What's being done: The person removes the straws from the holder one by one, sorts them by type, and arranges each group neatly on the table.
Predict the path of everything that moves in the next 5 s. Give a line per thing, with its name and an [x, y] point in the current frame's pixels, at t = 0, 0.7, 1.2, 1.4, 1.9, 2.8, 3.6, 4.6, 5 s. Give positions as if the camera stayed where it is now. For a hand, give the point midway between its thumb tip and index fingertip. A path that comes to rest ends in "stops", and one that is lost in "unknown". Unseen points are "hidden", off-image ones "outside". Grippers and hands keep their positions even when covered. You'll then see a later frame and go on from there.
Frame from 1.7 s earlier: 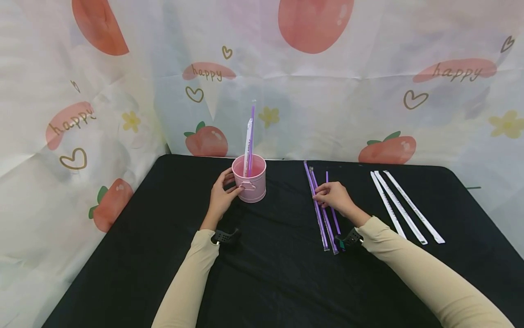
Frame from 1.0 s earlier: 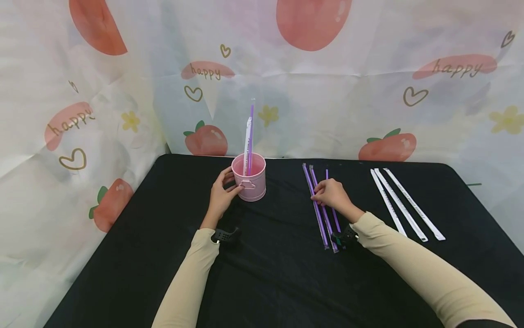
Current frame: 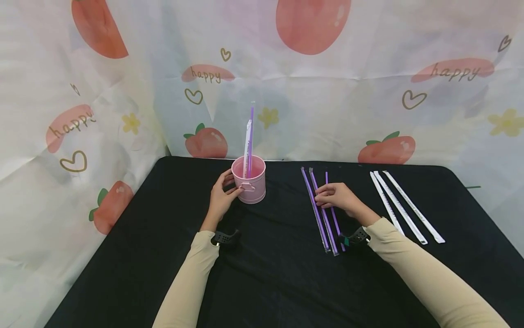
right hand: [325, 196] [326, 186] [321, 172] [315, 166] [300, 148] [273, 137] [263, 143] [261, 150] [265, 149]

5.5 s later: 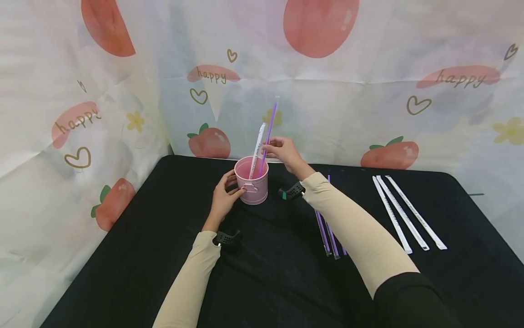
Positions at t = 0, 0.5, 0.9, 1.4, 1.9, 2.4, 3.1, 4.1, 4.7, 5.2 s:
purple straw in clear wrapper: [267, 143] [270, 140] [274, 133] [285, 126] [302, 123] [316, 138] [339, 158] [340, 190] [322, 192] [313, 191]
right hand: [273, 146] [277, 138] [281, 132] [291, 123] [307, 120] [322, 135] [344, 155] [343, 185] [328, 188] [318, 186]

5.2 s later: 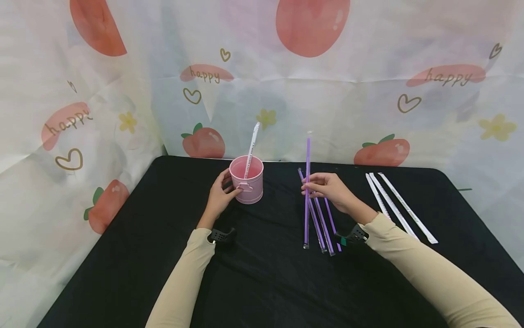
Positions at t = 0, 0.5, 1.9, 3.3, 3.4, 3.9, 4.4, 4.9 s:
purple straw in clear wrapper: [308, 190] [304, 195] [301, 204] [302, 210] stops
right hand: [313, 184] [310, 186] [308, 199] [309, 197] [310, 195] [308, 183] [300, 167] [292, 152]

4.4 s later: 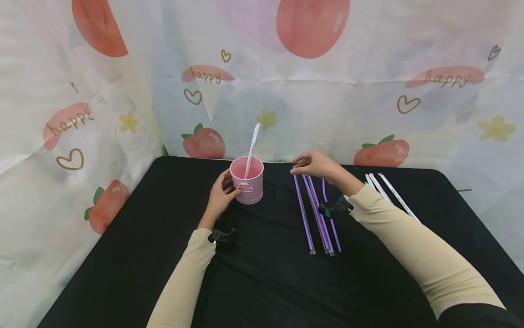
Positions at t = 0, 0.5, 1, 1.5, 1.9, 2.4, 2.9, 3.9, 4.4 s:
white paper-wrapped straw: [251, 155] [251, 155] [251, 155] [251, 155] [251, 155] [251, 155] [251, 154] [258, 151] [260, 144]
right hand: [300, 167] [292, 153] [288, 143] [282, 141] [277, 140] [267, 142] [260, 148] [266, 144] [268, 135]

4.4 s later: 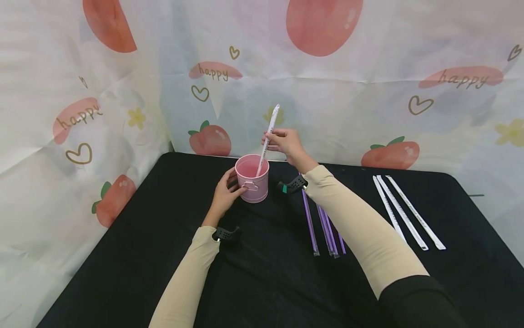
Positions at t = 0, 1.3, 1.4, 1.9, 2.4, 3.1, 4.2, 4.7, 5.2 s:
white paper-wrapped straw: [266, 143] [272, 125] [274, 124] [286, 134] [302, 150] [341, 164] [392, 188] [393, 200] [390, 201]
right hand: [275, 134] [280, 115] [281, 115] [292, 125] [307, 139] [345, 150] [394, 172] [395, 184] [391, 185]

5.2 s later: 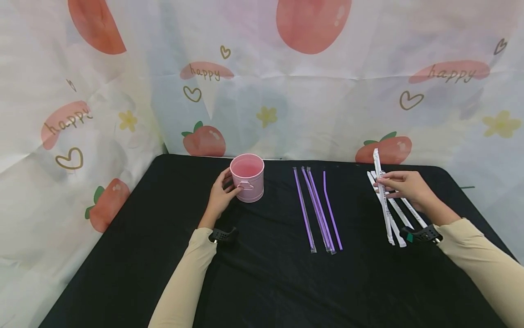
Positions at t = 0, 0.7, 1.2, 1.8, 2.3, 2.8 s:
white paper-wrapped straw: [383, 196] [379, 197] [378, 201] [378, 204] stops
right hand: [384, 181] [380, 180] [378, 183] [378, 187] [376, 189] [375, 191]

